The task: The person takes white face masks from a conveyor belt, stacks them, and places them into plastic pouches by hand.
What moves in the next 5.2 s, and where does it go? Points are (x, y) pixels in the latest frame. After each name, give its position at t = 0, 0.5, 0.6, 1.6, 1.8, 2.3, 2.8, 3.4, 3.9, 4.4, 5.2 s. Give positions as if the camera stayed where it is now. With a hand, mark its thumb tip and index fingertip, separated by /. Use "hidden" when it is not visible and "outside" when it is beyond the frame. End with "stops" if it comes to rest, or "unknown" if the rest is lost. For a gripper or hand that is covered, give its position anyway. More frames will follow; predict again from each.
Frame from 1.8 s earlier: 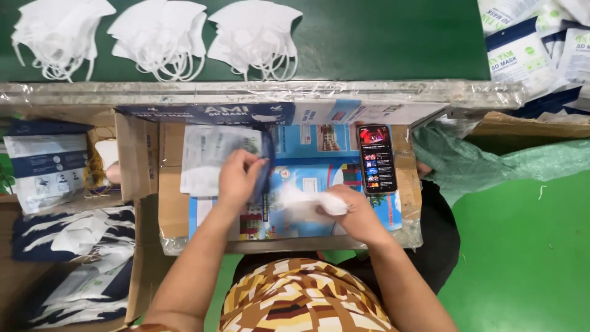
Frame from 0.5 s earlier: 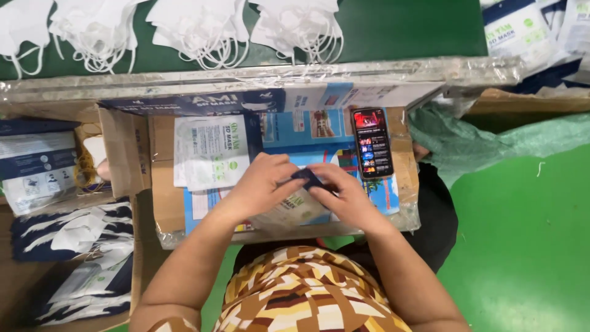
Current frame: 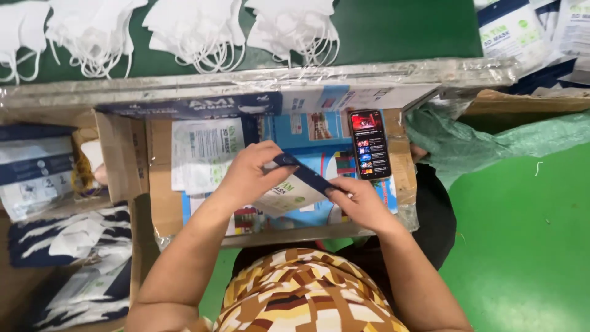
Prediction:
white and navy plastic pouch: (293, 187) (408, 77) (524, 25) hidden hidden hidden hidden hidden hidden hidden hidden
stack of white masks: (292, 25) (292, 25) (292, 25) (315, 169) (313, 167) (312, 183) (345, 159) (309, 172) (313, 180) (311, 178) hidden
white and navy plastic pouch: (212, 152) (212, 152) (212, 152) (212, 152) (212, 152) (212, 152) (210, 159) (234, 155) (286, 150) (283, 210) (281, 198)
left hand: (291, 170)/(292, 163) (294, 96)/(286, 69) (315, 64)/(299, 22) (301, 196)/(307, 139) (294, 178)/(308, 143) (308, 207)/(315, 162) (259, 165)/(258, 148) (281, 174)/(275, 170) (298, 184)/(284, 178) (291, 185)/(286, 162) (285, 170)/(280, 169)
right hand: (329, 193)/(324, 189) (440, 122)/(437, 128) (470, 115)/(480, 97) (304, 194)/(331, 149) (316, 183)/(326, 158) (311, 187)/(308, 171) (343, 166)/(344, 154) (312, 173)/(316, 164) (308, 177)/(316, 164) (307, 202)/(300, 191) (328, 196)/(327, 194)

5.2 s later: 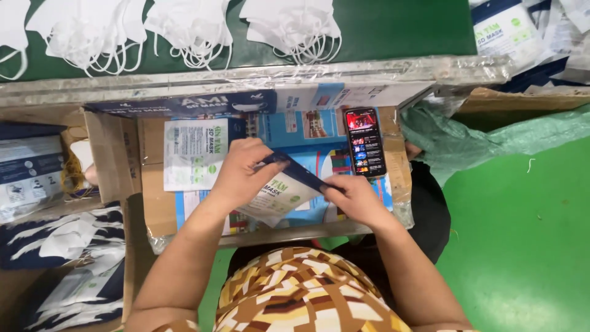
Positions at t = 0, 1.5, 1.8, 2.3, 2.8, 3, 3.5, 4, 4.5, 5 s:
white and navy plastic pouch: (281, 191) outside outside outside hidden hidden hidden hidden hidden hidden
stack of white masks: (290, 23) outside (333, 23) (312, 164) (329, 190) (353, 183) (287, 184) (307, 165) hidden hidden
white and navy plastic pouch: (200, 154) (200, 154) (200, 154) (200, 154) (200, 154) (187, 144) (228, 139) (274, 179) (278, 191) (300, 185)
left hand: (283, 163)/(278, 162) (325, 26)/outside (315, 46)/(316, 32) (290, 187)/(304, 134) (251, 151)/(246, 127) (239, 155)/(230, 137) (261, 154)/(253, 156) (284, 165)/(279, 142) (290, 174)/(289, 167) (289, 155)/(290, 151)
right hand: (326, 189)/(325, 187) (370, 136)/(360, 127) (369, 144)/(372, 121) (302, 191)/(332, 140) (327, 184)/(323, 175) (338, 164)/(334, 163) (293, 181)/(291, 153) (303, 190)/(296, 181) (313, 184)/(306, 163) (328, 173)/(331, 172)

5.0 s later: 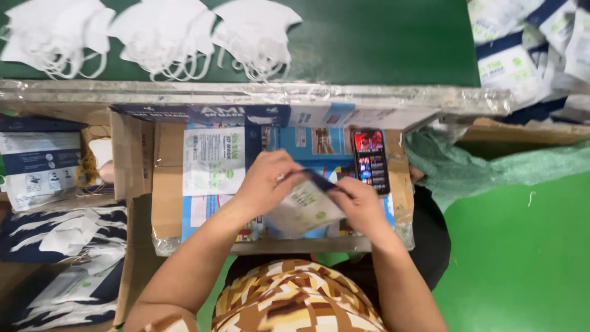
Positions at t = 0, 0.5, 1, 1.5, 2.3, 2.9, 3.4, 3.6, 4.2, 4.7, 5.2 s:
white and navy plastic pouch: (304, 205) (589, 41) (589, 41) (589, 41) hidden hidden hidden hidden hidden hidden hidden
stack of white masks: (256, 35) (330, 19) (327, 173) (316, 175) (339, 196) (335, 212) (348, 203) (339, 199) (310, 210) (290, 240) (301, 207)
single white mask: hidden hidden hidden hidden hidden hidden hidden hidden hidden (215, 295) (191, 317)
left hand: (297, 175)/(298, 171) (311, 40)/(313, 27) (287, 179)/(275, 124) (305, 193)/(315, 152) (303, 187)/(299, 149) (302, 172)/(338, 181) (311, 180)/(330, 183) (294, 162)/(315, 161) (268, 199)/(269, 179) (217, 278)/(223, 252) (183, 288)/(194, 265)
right hand: (332, 195)/(335, 193) (390, 169)/(381, 159) (338, 183)/(343, 169) (314, 199)/(330, 163) (349, 197)/(348, 178) (351, 206)/(352, 194) (379, 188)/(371, 181) (362, 182)/(351, 179) (327, 196)/(320, 191) (303, 220)/(302, 215) (316, 187)/(315, 182)

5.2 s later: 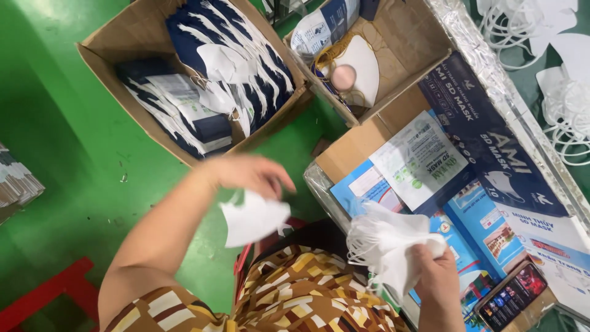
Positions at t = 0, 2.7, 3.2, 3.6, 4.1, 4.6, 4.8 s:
stack of white masks: (392, 244) hidden outside outside (434, 250) (426, 249) (431, 252)
white and navy plastic pouch: (424, 168) (424, 168) (424, 168) (424, 168) (424, 168) (424, 168) (405, 156)
single white mask: (362, 66) (359, 50) (373, 35) (400, 23) (470, 238) hidden hidden
left hand: (272, 197)/(289, 189) (355, 23)/(358, 16) (358, 13)/(356, 5) (394, 10)/outside (462, 216)/(479, 208) (413, 219)/(440, 214) (403, 181)/(412, 168)

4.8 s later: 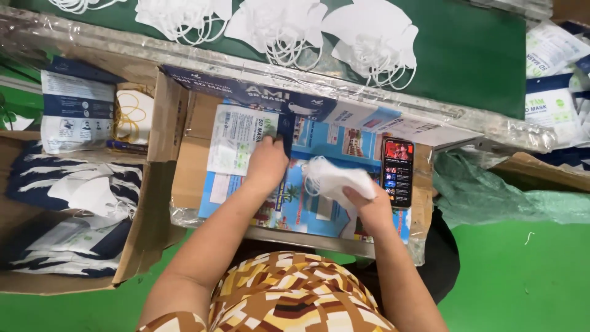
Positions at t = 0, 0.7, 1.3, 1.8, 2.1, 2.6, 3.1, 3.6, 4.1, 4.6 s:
stack of white masks: (341, 182) (304, 180) (328, 177) (428, 156) (453, 170) (425, 208) (393, 198) (382, 198) (383, 201) (385, 205)
white and navy plastic pouch: (249, 140) (281, 144) (293, 188) (242, 159) (223, 156) stops
white and navy plastic pouch: hidden hidden (292, 131) (292, 131) (298, 137) (288, 150) stops
single white mask: hidden hidden hidden hidden hidden hidden (296, 144) (74, 241) (85, 201) (85, 201)
left hand: (281, 153)/(279, 138) (301, 177)/(297, 172) (298, 165)/(296, 158) (280, 140)/(275, 122) (309, 171)/(311, 147) (375, 183)/(386, 157) (256, 140)/(260, 142) (61, 247)/(45, 248) (169, 101)/(174, 96) (140, 97)/(140, 90)
right hand: (344, 190)/(347, 179) (316, 178)/(320, 167) (325, 196)/(319, 187) (428, 167)/(428, 157) (461, 176)/(461, 160) (440, 214)/(432, 197) (403, 203)/(400, 192) (393, 202)/(385, 191) unknown

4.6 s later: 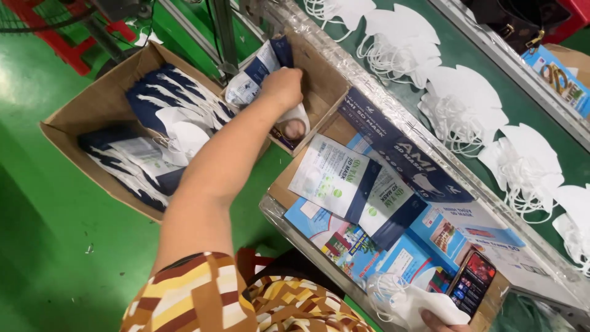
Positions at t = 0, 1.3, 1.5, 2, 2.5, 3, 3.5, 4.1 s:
stack of white masks: (419, 306) (415, 287) (412, 258) (416, 267) (377, 247) (394, 263) hidden hidden
white and navy plastic pouch: (334, 177) (334, 177) (334, 177) (335, 170) (418, 215) (389, 278) (424, 296) outside
single white mask: (295, 113) outside (509, 206) hidden hidden hidden hidden hidden
left hand: (295, 89)/(298, 84) (354, 105)/(361, 80) (395, 205)/(416, 194) (355, 191)/(356, 176) (391, 248)/(391, 236) (397, 255)/(404, 240) (415, 279)/(415, 272) outside
right hand: (423, 314)/(423, 298) (420, 297)/(424, 281) (422, 271)/(415, 255) (413, 283)/(425, 270) (387, 257)/(392, 248) (378, 276)/(382, 264) (412, 290)/(417, 278) outside

